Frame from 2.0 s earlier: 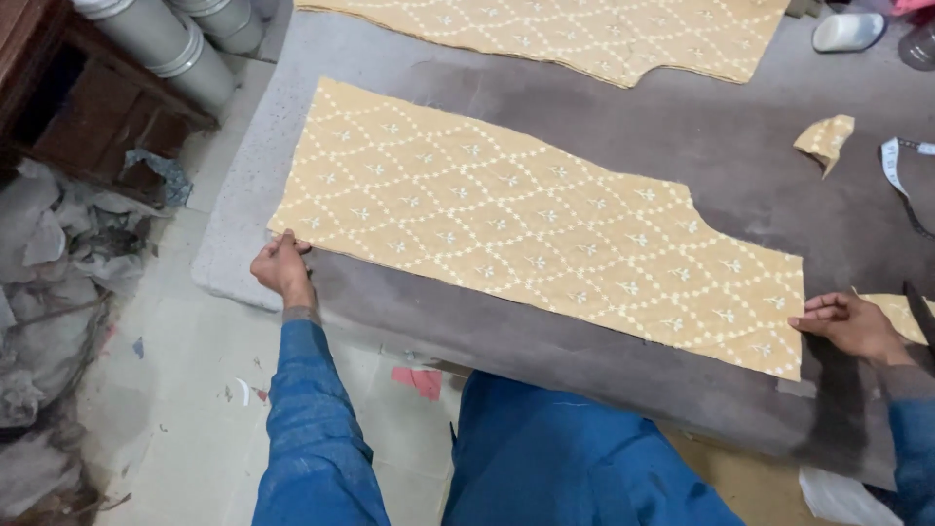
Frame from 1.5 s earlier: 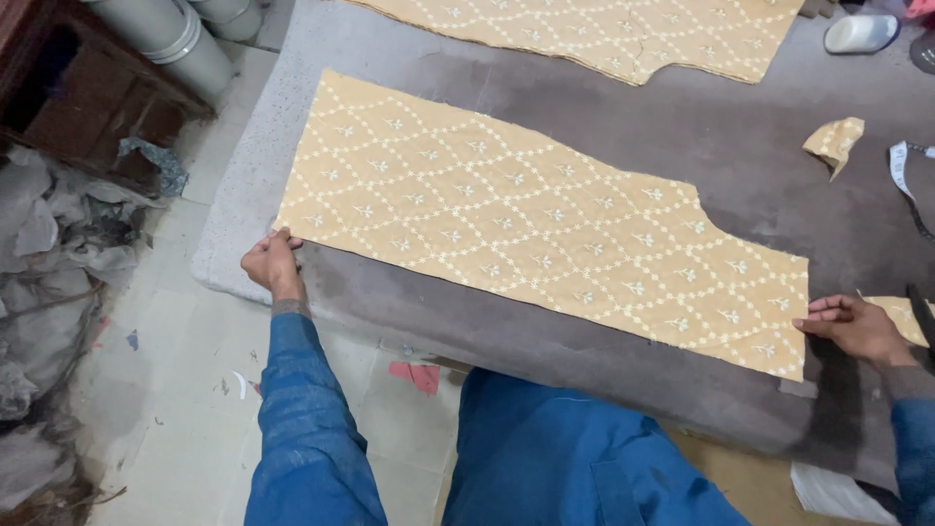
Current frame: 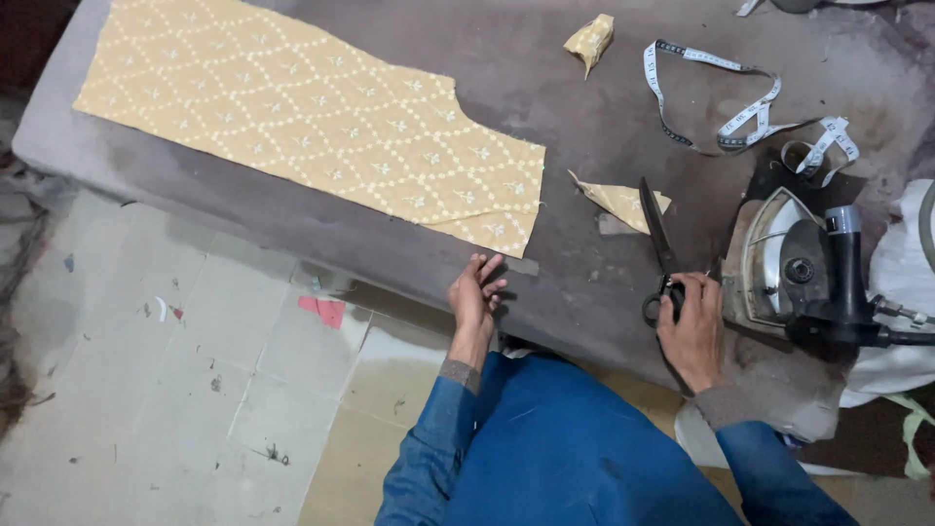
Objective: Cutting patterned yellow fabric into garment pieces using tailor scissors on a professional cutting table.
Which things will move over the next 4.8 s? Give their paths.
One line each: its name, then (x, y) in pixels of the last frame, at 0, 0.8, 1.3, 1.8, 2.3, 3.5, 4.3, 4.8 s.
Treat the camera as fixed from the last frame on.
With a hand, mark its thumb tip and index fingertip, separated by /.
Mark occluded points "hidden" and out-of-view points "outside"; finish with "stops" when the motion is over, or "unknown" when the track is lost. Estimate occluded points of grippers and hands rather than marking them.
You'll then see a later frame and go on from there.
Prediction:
large yellow patterned fabric panel: (314, 114) (360, 135) (383, 152) (404, 156) (423, 158) (426, 157) (432, 162) (431, 164)
black tailor scissors: (663, 256) (646, 261) (665, 220) (646, 207) (645, 195) (597, 189) (557, 189) (556, 192)
tapered yellow fabric scrap: (624, 203) (624, 203) (647, 185) (624, 189) stops
left hand: (477, 258)/(486, 260) (532, 230)/(528, 237) (527, 224)/(522, 233) (528, 213)/(531, 222) (529, 213)/(527, 225) (529, 209)/(528, 222) (526, 208)/(525, 224) (515, 209)/(518, 224)
right hand: (667, 298)/(675, 280) (631, 283)/(647, 292) (667, 242)/(693, 242) (663, 221)/(701, 222) (672, 219)/(704, 224) (615, 212)/(646, 221) (577, 208)/(609, 218) (578, 210)/(611, 212)

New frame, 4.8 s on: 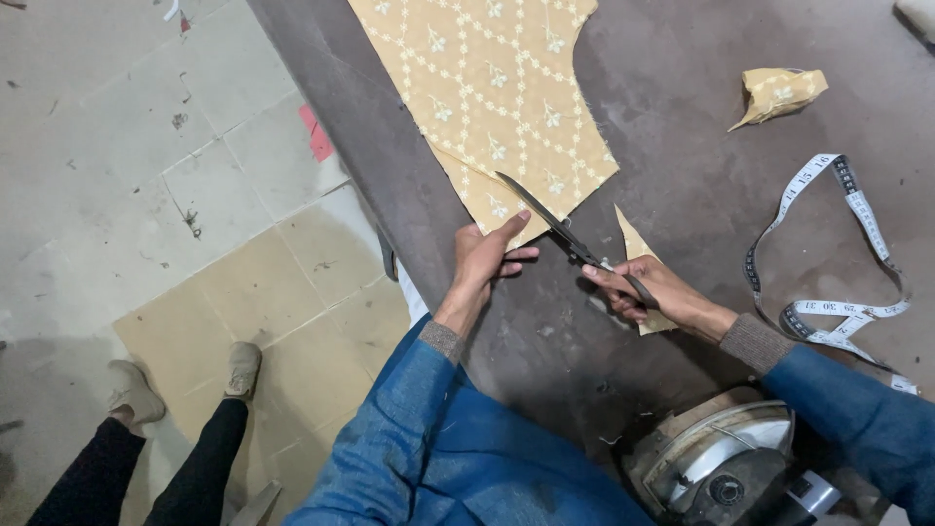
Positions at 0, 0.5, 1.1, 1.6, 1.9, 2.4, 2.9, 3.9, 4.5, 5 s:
black tailor scissors: (573, 245) (564, 234) (562, 233) (549, 217) (553, 221) (553, 220) (545, 212) (536, 204) (519, 195) (521, 198)
left hand: (527, 214)/(519, 229) (527, 213)/(519, 229) (525, 211)/(519, 227) (510, 209)/(502, 224) (509, 208)/(501, 225) (498, 204)/(491, 219) (497, 205)/(493, 218) (481, 195)/(480, 203) (486, 186)/(485, 195) (479, 183)/(479, 193)
right hand: (587, 270)/(616, 300) (575, 258)/(604, 290) (579, 260)/(615, 285) (567, 240)/(595, 273) (571, 245)/(602, 271) (574, 240)/(609, 263) (561, 228)/(595, 256) (556, 228)/(595, 247) (535, 211)/(572, 239) (533, 218)/(573, 239)

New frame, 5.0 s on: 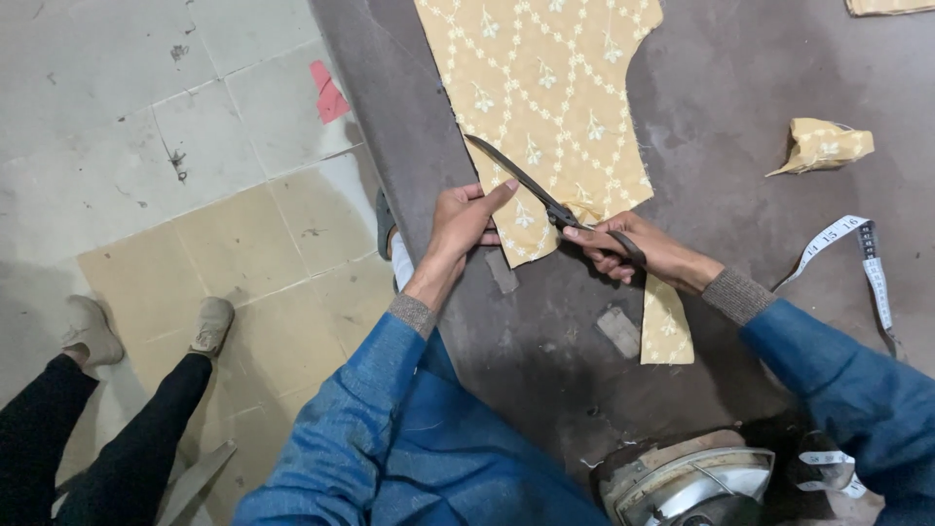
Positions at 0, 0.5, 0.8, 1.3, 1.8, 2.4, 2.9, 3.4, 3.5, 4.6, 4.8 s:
black tailor scissors: (557, 210) (545, 200) (543, 202) (540, 195) (535, 195) (532, 193) (522, 189) (516, 187) (512, 183) (505, 182) (505, 185)
left hand: (513, 187)/(508, 196) (505, 174)/(503, 182) (504, 174)/(502, 184) (504, 174)/(501, 184) (503, 174)/(501, 182) (488, 162)/(486, 165) (486, 162)/(483, 163) (480, 156)/(477, 158) (482, 155)/(478, 156) (474, 154)/(471, 152) (473, 156)/(471, 153)
right hand: (566, 234)/(603, 263) (557, 221)/(590, 255) (553, 225)/(588, 257) (551, 218)/(582, 252) (543, 217)/(578, 249) (543, 214)/(576, 251) (532, 214)/(563, 252) (528, 209)/(552, 252) (522, 206)/(549, 248) (510, 206)/(534, 246) (511, 209)/(535, 249)

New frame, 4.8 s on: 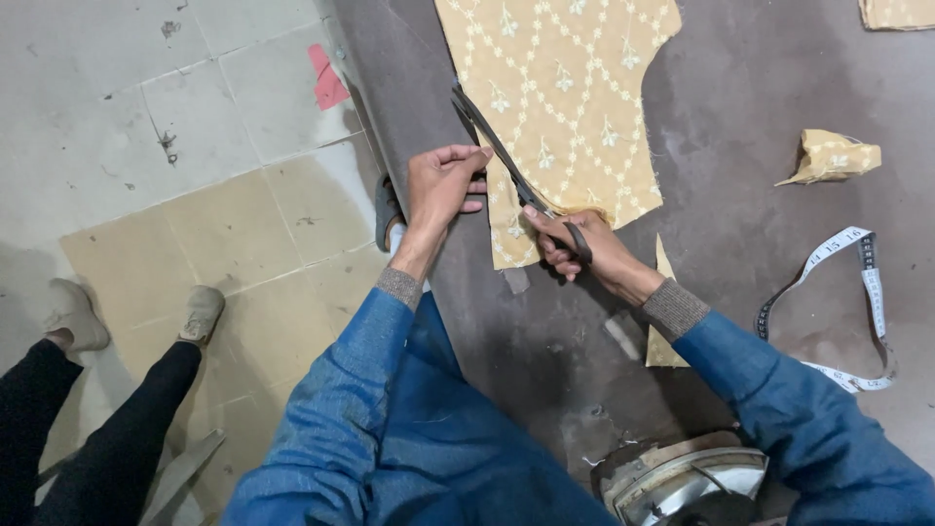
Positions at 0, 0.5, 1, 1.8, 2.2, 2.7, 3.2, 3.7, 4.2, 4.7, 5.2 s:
large yellow patterned fabric panel: (557, 88) (561, 90) (556, 71) (556, 71) (556, 71) outside outside outside outside outside outside
black tailor scissors: (523, 190) (521, 187) (527, 227) (802, 282) (821, 287) (821, 287) (807, 259) (798, 261) (734, 291) (470, 324) (481, 291)
tapered yellow fabric scrap: hidden hidden (491, 235) (666, 344) (653, 343) stops
left hand: (489, 157)/(485, 154) (489, 159)/(486, 154) (471, 164)/(471, 164) (681, 307)/(685, 294) (511, 205)/(500, 191) (478, 108)/(451, 97) (456, 98)/(461, 100) (469, 54)/(463, 72) (448, 76)/(465, 80) (456, 110)/(464, 100) (467, 104)/(468, 101)
right hand: (526, 212)/(548, 254) (520, 209)/(541, 248) (526, 251)/(554, 287) (760, 298)/(811, 351) (707, 290)/(717, 266) (543, 266)/(572, 212) (822, 281)/(841, 266) (772, 312)/(803, 302) (698, 319)/(725, 369) (441, 343)/(446, 383) (444, 309)/(465, 354)

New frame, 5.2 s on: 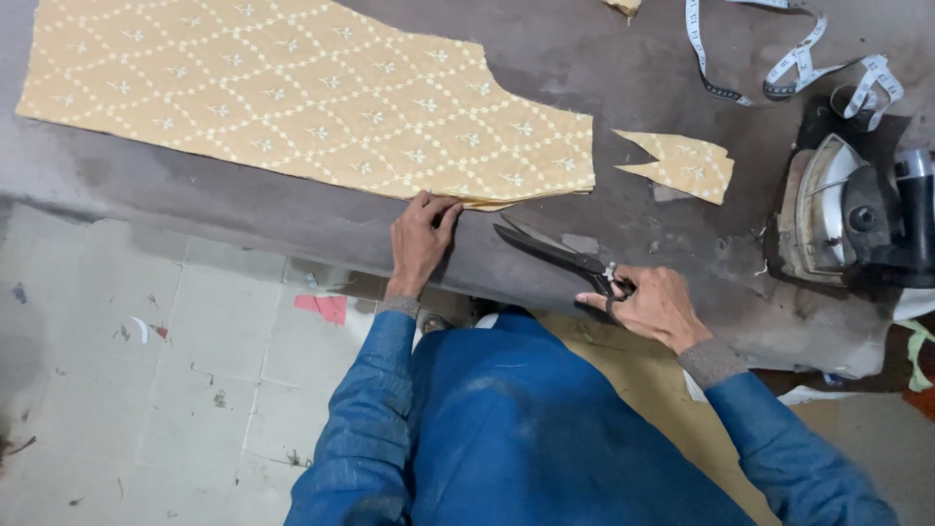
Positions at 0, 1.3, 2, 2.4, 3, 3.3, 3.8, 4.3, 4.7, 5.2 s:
large yellow patterned fabric panel: (299, 95) (315, 90) (320, 93) (320, 90) (314, 88) (321, 79) (332, 73) (327, 72) (314, 75) (317, 81)
black tailor scissors: (590, 267) (574, 239) (545, 224) (551, 213) (683, 240) (724, 217) (703, 202) stops
left hand: (460, 208)/(457, 207) (472, 209)/(470, 206) (429, 207)/(425, 203) (430, 199)/(424, 188) (504, 199)/(499, 193) (499, 188)/(497, 181) (474, 189)/(471, 166) (441, 210)/(443, 193) (433, 178)/(436, 173) (496, 198)/(490, 194)
right hand: (587, 299)/(627, 302) (575, 268)/(614, 267) (553, 249)/(586, 239) (556, 239)/(593, 231) (699, 262)/(709, 260) (711, 242)/(761, 269) (705, 247)/(731, 229) (515, 213)/(516, 196) (508, 177)/(507, 162) (542, 153)/(540, 149)

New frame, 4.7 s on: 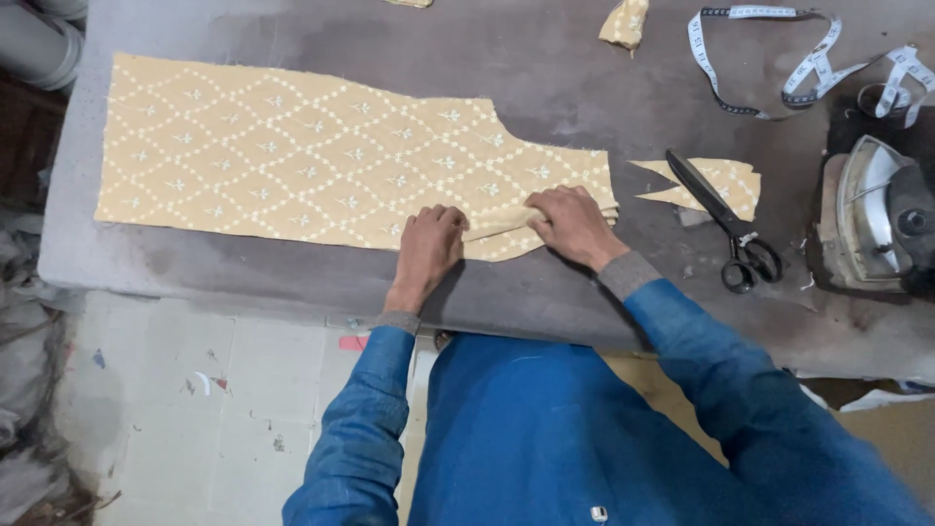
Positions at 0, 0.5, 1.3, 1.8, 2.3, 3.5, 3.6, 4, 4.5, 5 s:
large yellow patterned fabric panel: (343, 158) (346, 163) (355, 159) (360, 160) (364, 163) (358, 162) stops
black tailor scissors: (728, 221) (728, 221) (728, 221) (728, 221) (728, 221) (728, 221) (728, 221) (733, 221) (731, 218) (699, 282)
left hand: (461, 233)/(463, 227) (524, 244)/(517, 239) (527, 238)/(523, 227) (524, 253)/(521, 248) (519, 238)/(515, 233) (521, 238)/(511, 235) (519, 238)/(511, 235) (521, 233)/(515, 234) (526, 238)/(521, 239) (529, 242)/(523, 243)
right hand: (533, 224)/(530, 209) (564, 196)/(562, 193) (575, 226)/(578, 208) (595, 193)/(596, 185) (543, 233)/(538, 203) (542, 225)/(546, 204) (561, 211)/(569, 195) (741, 249)/(751, 232) (751, 269)/(763, 244) (708, 312)/(728, 316)

